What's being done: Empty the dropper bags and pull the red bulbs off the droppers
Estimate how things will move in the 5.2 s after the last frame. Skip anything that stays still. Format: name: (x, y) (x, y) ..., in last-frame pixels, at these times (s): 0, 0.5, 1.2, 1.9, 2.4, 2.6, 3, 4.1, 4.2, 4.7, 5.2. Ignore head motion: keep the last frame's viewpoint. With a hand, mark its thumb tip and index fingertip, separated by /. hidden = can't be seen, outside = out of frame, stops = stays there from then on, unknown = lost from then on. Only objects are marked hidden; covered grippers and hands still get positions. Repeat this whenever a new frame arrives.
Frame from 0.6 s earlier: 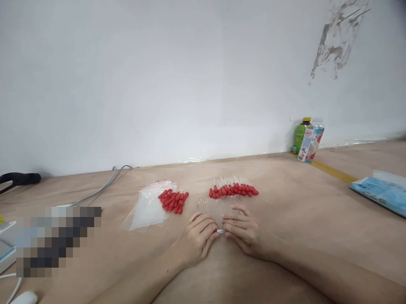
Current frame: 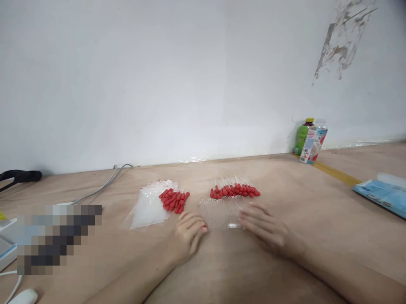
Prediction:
red rubber bulb: (204, 229) (167, 186) hidden hidden hidden hidden hidden hidden hidden hidden hidden
clear glass dropper tube: (236, 225) (253, 207) hidden hidden hidden hidden hidden hidden hidden hidden hidden
red rubber bulb: hidden hidden (209, 192) (204, 186) (214, 223) (214, 226) (217, 227) (192, 207) (187, 202) (168, 184) hidden
clear glass dropper tube: hidden hidden hidden (212, 176) (227, 224) (227, 227) (224, 230) (235, 213) (238, 203) (235, 202) hidden
left hand: (206, 229)/(210, 230) (171, 186)/(173, 183) (208, 192)/(205, 188) (202, 190)/(203, 185) (207, 228)/(211, 227) (214, 232)/(217, 218) (218, 235)/(223, 228) (189, 208)/(192, 207) (177, 193)/(181, 192) (175, 184)/(173, 182) (200, 188)/(198, 188)
right hand: (252, 229)/(238, 222) (258, 205)/(253, 202) (253, 201)/(253, 212) (255, 199)/(252, 193) (230, 227)/(225, 219) (230, 226)/(225, 225) (228, 234)/(218, 228) (244, 216)/(234, 209) (242, 212)/(233, 204) (235, 208)/(233, 211) (229, 209)/(232, 205)

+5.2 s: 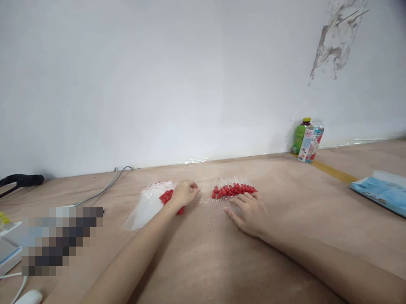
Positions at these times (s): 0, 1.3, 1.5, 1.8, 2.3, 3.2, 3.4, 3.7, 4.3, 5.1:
red rubber bulb: (214, 194) (212, 223) (211, 222) hidden hidden hidden (164, 187) (160, 188) (160, 190) hidden
clear glass dropper tube: hidden (228, 220) (225, 222) (223, 230) (222, 232) (253, 206) hidden hidden hidden hidden
left hand: (199, 189)/(198, 189) (207, 227)/(209, 225) (210, 230)/(212, 221) (216, 232)/(220, 228) (217, 234)/(217, 237) (173, 190)/(172, 187) (173, 187)/(169, 187) (170, 184)/(168, 188) (168, 185)/(166, 189) (214, 190)/(210, 193)
right hand: (228, 209)/(231, 205) (234, 225)/(227, 212) (231, 225)/(226, 222) (226, 234)/(220, 224) (229, 234)/(220, 230) (259, 204)/(254, 204) (253, 206)/(250, 205) (249, 208)/(251, 207) (251, 206)/(251, 207) (253, 201)/(253, 204)

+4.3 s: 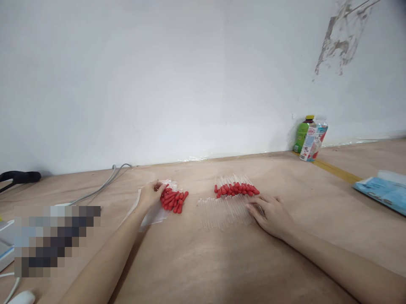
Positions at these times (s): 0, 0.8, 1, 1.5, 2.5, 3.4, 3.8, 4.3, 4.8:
red rubber bulb: (216, 189) (216, 189) (217, 190) (199, 203) hidden hidden (201, 225) (175, 198) (157, 180)
clear glass dropper tube: hidden hidden hidden (209, 192) (222, 227) (222, 232) (251, 202) (260, 204) hidden
left hand: (166, 184)/(164, 187) (214, 189)/(209, 191) (216, 187)/(212, 191) (197, 206)/(198, 206) (217, 228)/(220, 224) (217, 233)/(217, 235) (201, 222)/(202, 223) (180, 200)/(186, 193) (166, 178)/(162, 176)
right hand: (251, 205)/(251, 207) (253, 201)/(253, 204) (253, 201)/(253, 203) (249, 207)/(247, 193) (228, 229)/(221, 221) (232, 233)/(221, 232) (255, 207)/(247, 202) (265, 206)/(258, 202) (252, 208)/(251, 207)

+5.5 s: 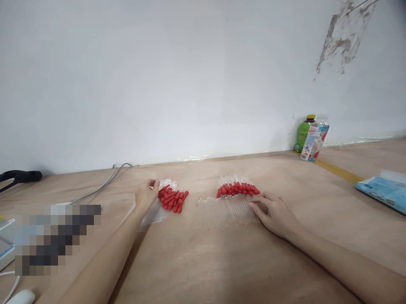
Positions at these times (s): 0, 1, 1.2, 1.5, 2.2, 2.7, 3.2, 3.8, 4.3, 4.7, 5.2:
red rubber bulb: hidden (211, 184) (206, 190) (207, 212) hidden hidden (216, 233) (203, 225) (174, 203) (156, 189) (156, 190)
clear glass dropper tube: hidden (218, 179) (218, 183) (225, 210) (224, 226) (222, 229) (224, 234) (246, 211) (258, 206) hidden hidden
left hand: (160, 181)/(159, 183) (215, 183)/(213, 188) (202, 192)/(202, 198) (200, 214)/(203, 215) (218, 230)/(222, 223) (217, 232)/(222, 230) (217, 236)/(220, 236) (204, 229)/(208, 229) (182, 203)/(185, 193) (164, 190)/(159, 187) (164, 187)/(163, 189)
right hand: (253, 204)/(252, 205) (254, 203)/(253, 205) (253, 203)/(250, 197) (240, 218)/(236, 196) (228, 226)/(220, 221) (227, 234)/(217, 228) (233, 235)/(221, 229) (252, 221)/(239, 214) (258, 203)/(254, 202) (249, 208)/(248, 205) (250, 206)/(248, 204)

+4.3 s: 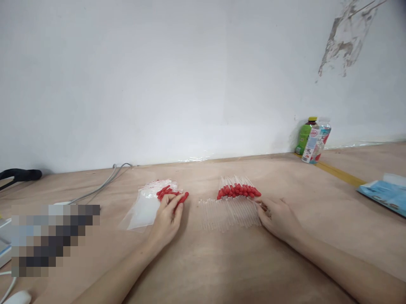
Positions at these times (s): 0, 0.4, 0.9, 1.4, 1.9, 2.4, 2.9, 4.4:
red rubber bulb: (174, 204) (156, 190) (156, 190) hidden hidden hidden hidden hidden
red rubber bulb: hidden hidden hidden (220, 193) (213, 190) (201, 209) (211, 227) (200, 228)
clear glass dropper tube: hidden hidden hidden hidden (219, 183) (218, 198) (226, 226) (248, 215)
left hand: (182, 204)/(186, 194) (164, 191)/(159, 188) (165, 188)/(163, 189) (208, 195)/(208, 191) (219, 187)/(217, 193) (199, 211)/(200, 211) (208, 231)/(211, 226) (201, 230)/(204, 229)
right hand: (259, 205)/(255, 204) (250, 210)/(249, 207) (251, 208)/(249, 206) (252, 208)/(249, 207) (252, 208)/(250, 209) (249, 211)/(244, 198) (230, 228)/(224, 223) (249, 220)/(239, 212)

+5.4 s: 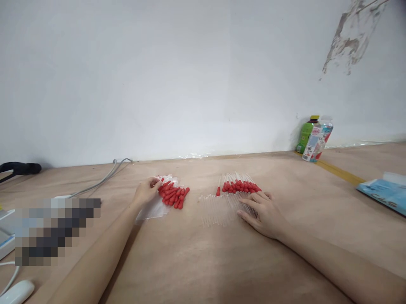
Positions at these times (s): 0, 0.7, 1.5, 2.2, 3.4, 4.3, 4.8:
red rubber bulb: (218, 192) (218, 192) (207, 185) (205, 214) hidden (213, 225) (185, 203)
clear glass dropper tube: (220, 182) (220, 182) (216, 173) (223, 215) (221, 220) (220, 225) (235, 197)
left hand: (162, 181)/(160, 183) (195, 186)/(194, 186) (207, 187)/(206, 189) (204, 215)/(205, 213) (217, 222)/(220, 216) (214, 227)/(217, 228) (179, 190)/(184, 188)
right hand: (242, 210)/(240, 203) (244, 208)/(242, 205) (245, 208)/(242, 207) (228, 218)/(224, 206) (223, 219)/(216, 216) (231, 227)/(219, 224) (242, 201)/(234, 193)

